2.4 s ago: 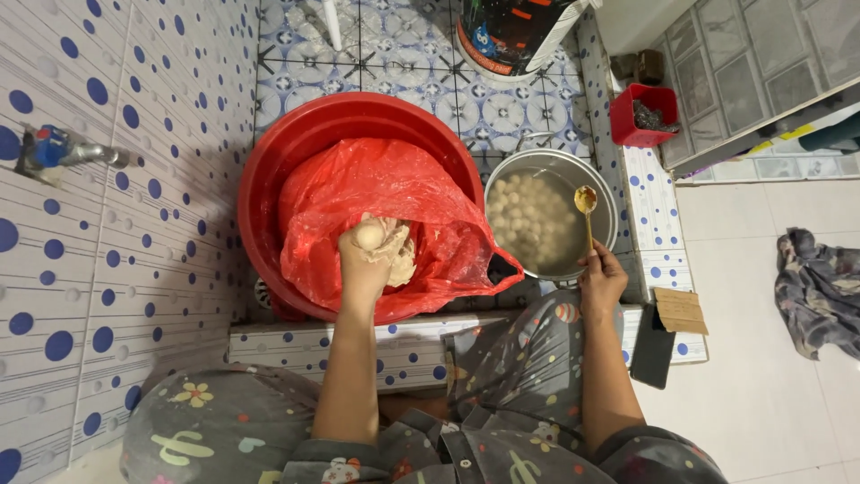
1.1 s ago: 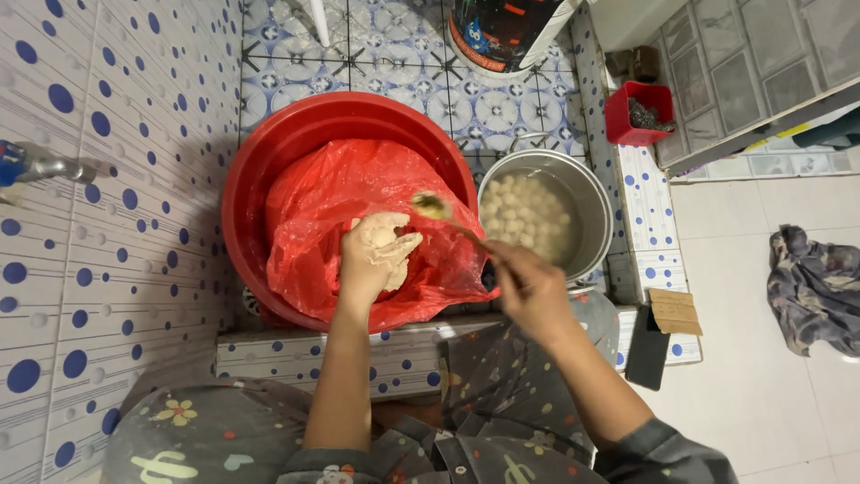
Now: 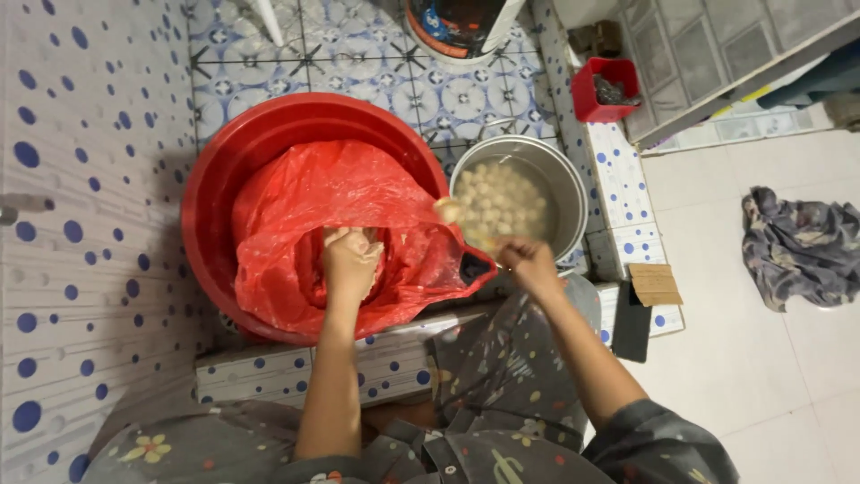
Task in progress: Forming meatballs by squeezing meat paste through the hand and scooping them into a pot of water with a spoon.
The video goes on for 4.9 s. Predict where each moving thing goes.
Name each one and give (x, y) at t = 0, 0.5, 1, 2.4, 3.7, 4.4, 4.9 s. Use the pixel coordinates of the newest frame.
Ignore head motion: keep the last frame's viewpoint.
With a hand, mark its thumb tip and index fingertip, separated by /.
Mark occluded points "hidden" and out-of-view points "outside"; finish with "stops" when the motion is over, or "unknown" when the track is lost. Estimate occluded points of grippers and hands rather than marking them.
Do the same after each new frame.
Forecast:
gold spoon: (474, 231) (531, 184) (412, 278) (440, 265) (432, 269) (433, 268) (436, 246)
left hand: (377, 241)/(369, 244) (381, 238)/(368, 244) (359, 218)/(352, 216) (354, 226)/(365, 237) (374, 246)/(355, 235) (379, 245)/(365, 248) (388, 248)/(373, 226)
right hand: (502, 252)/(493, 246) (542, 215)/(536, 206) (444, 289)/(433, 286) (463, 284)/(455, 275) (456, 288)/(448, 280) (458, 287)/(450, 279) (473, 273)/(465, 261)

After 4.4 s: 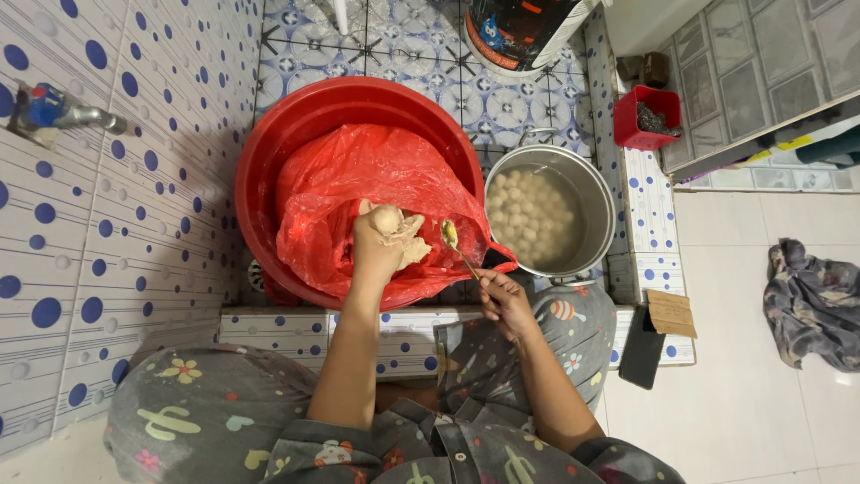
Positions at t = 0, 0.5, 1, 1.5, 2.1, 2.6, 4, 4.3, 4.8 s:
gold spoon: (462, 257) (474, 232) (428, 226) (465, 237) (576, 199) (448, 269) (463, 266) stops
beige meatball: hidden hidden (392, 219) (442, 220) hidden hidden hidden hidden hidden
left hand: (418, 223)/(404, 224) (428, 225)/(417, 203) (423, 222)/(406, 218) (415, 229)/(411, 224) (417, 220)/(408, 225) (407, 196)/(400, 198) (407, 196)/(405, 200) (420, 216)/(402, 219) (419, 208)/(413, 200)
right hand: (484, 279)/(478, 271) (506, 264)/(499, 251) (470, 258)/(452, 244) (500, 256)/(492, 248) (584, 226)/(578, 215) (480, 286)/(469, 280) (479, 292)/(472, 280) stops

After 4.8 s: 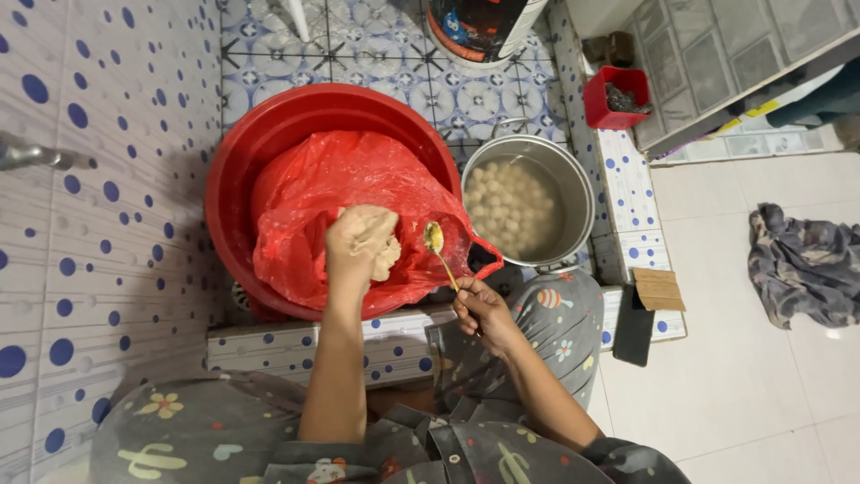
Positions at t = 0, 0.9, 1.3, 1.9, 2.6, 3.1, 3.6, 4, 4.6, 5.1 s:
gold spoon: (446, 266) (444, 268) (447, 253) (407, 226) (442, 246) (547, 210) (446, 260) (435, 263) (452, 265) (460, 253)
handful of beige meat paste: (372, 241) (371, 245) (364, 245) (377, 253) (370, 235) (373, 240) (380, 244) (384, 226) (363, 233) (382, 239)
beige meatball: hidden hidden hidden (365, 234) (416, 231) hidden hidden hidden hidden hidden
left hand: (386, 216)/(380, 209) (399, 231)/(383, 214) (376, 226)/(378, 226) (406, 233)/(390, 238) (389, 239)/(385, 235) (397, 235)/(386, 231) (399, 223)/(385, 224) (428, 235)/(416, 220) (373, 221)/(361, 220) (390, 219)/(384, 213)
right hand: (460, 291)/(455, 281) (458, 293)/(452, 283) (469, 281)/(464, 273) (457, 248)/(446, 245) (475, 263)/(467, 260) (561, 229)/(555, 223) (478, 275)/(468, 268) (457, 276)/(448, 275) (471, 286)/(465, 279) (476, 273)/(473, 265)

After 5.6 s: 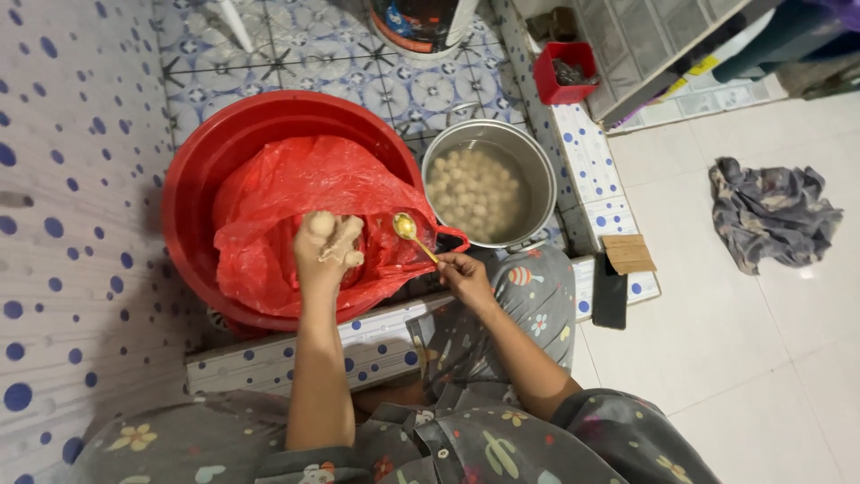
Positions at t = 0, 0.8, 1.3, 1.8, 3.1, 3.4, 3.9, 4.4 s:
gold spoon: (423, 247) (418, 252) (417, 252) (420, 233) (460, 210) (494, 197) (404, 270) (401, 265)
left hand: (351, 221)/(338, 225) (346, 230)/(331, 241) (355, 246)/(338, 226) (349, 233)/(340, 222) (356, 242)/(350, 251) (361, 241)/(352, 249) (367, 232)/(348, 225) (329, 219)/(333, 225)
right hand: (441, 265)/(437, 258) (436, 269)/(432, 263) (434, 269)/(430, 265) (442, 258)/(437, 250) (484, 230)/(477, 225) (508, 215)/(503, 206) (438, 281)/(427, 274) (438, 271)/(428, 267)

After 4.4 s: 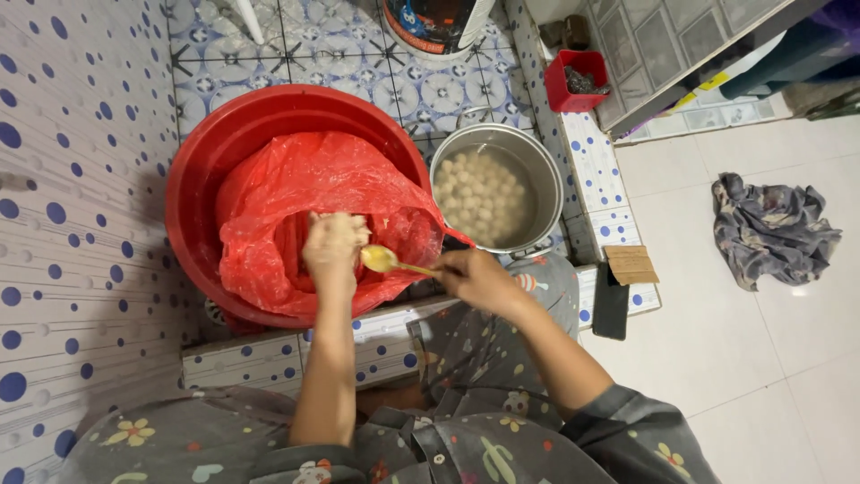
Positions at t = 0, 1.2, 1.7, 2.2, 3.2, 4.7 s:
gold spoon: (408, 268) (503, 199) (504, 211) (505, 208) (482, 210) (473, 224)
left hand: (338, 218)/(342, 225) (349, 221)/(348, 221) (344, 213)/(346, 223) (355, 222)/(343, 229) (358, 227)/(345, 237) (356, 244)/(350, 245)
right hand: (446, 275)/(435, 271) (523, 216)/(516, 213) (528, 232)/(518, 225) (524, 234)/(518, 224) (502, 235)/(498, 226) (490, 243)/(484, 236)

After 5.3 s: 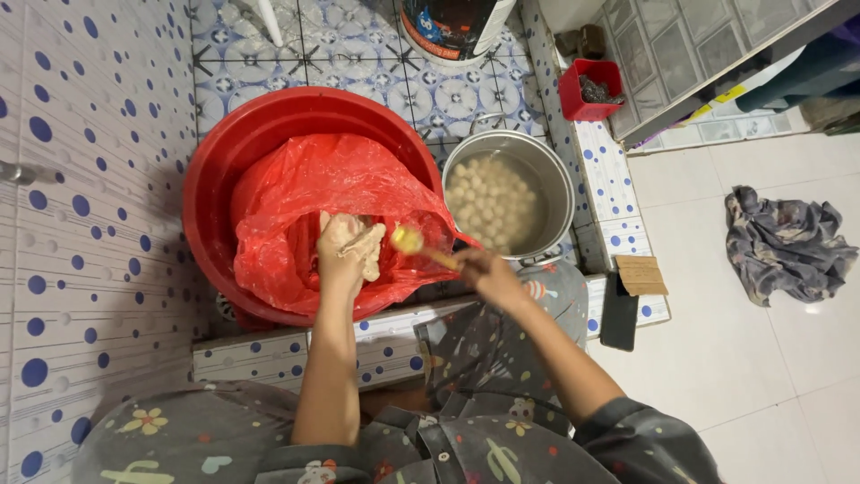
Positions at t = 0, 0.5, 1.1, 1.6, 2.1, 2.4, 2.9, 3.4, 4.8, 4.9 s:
gold spoon: (434, 254) (409, 257) (426, 263) (432, 252) (431, 252) (432, 253) (435, 250) (392, 234) (459, 217) (431, 247)
left hand: (378, 222)/(361, 231) (387, 219)/(382, 220) (367, 226)/(347, 224) (381, 230)/(369, 225) (363, 215)/(366, 221) (383, 229)/(367, 215) (369, 228)/(369, 232) (386, 241)/(370, 234) (380, 230)/(360, 245) (374, 226)/(353, 235)
right hand: (465, 268)/(454, 262) (442, 266)/(432, 262) (458, 279)/(446, 273) (458, 271)/(452, 263) (458, 272)/(450, 264) (458, 273)/(451, 265) (461, 271)/(452, 262) (434, 260)/(413, 246) (483, 244)/(474, 236) (455, 267)/(447, 259)

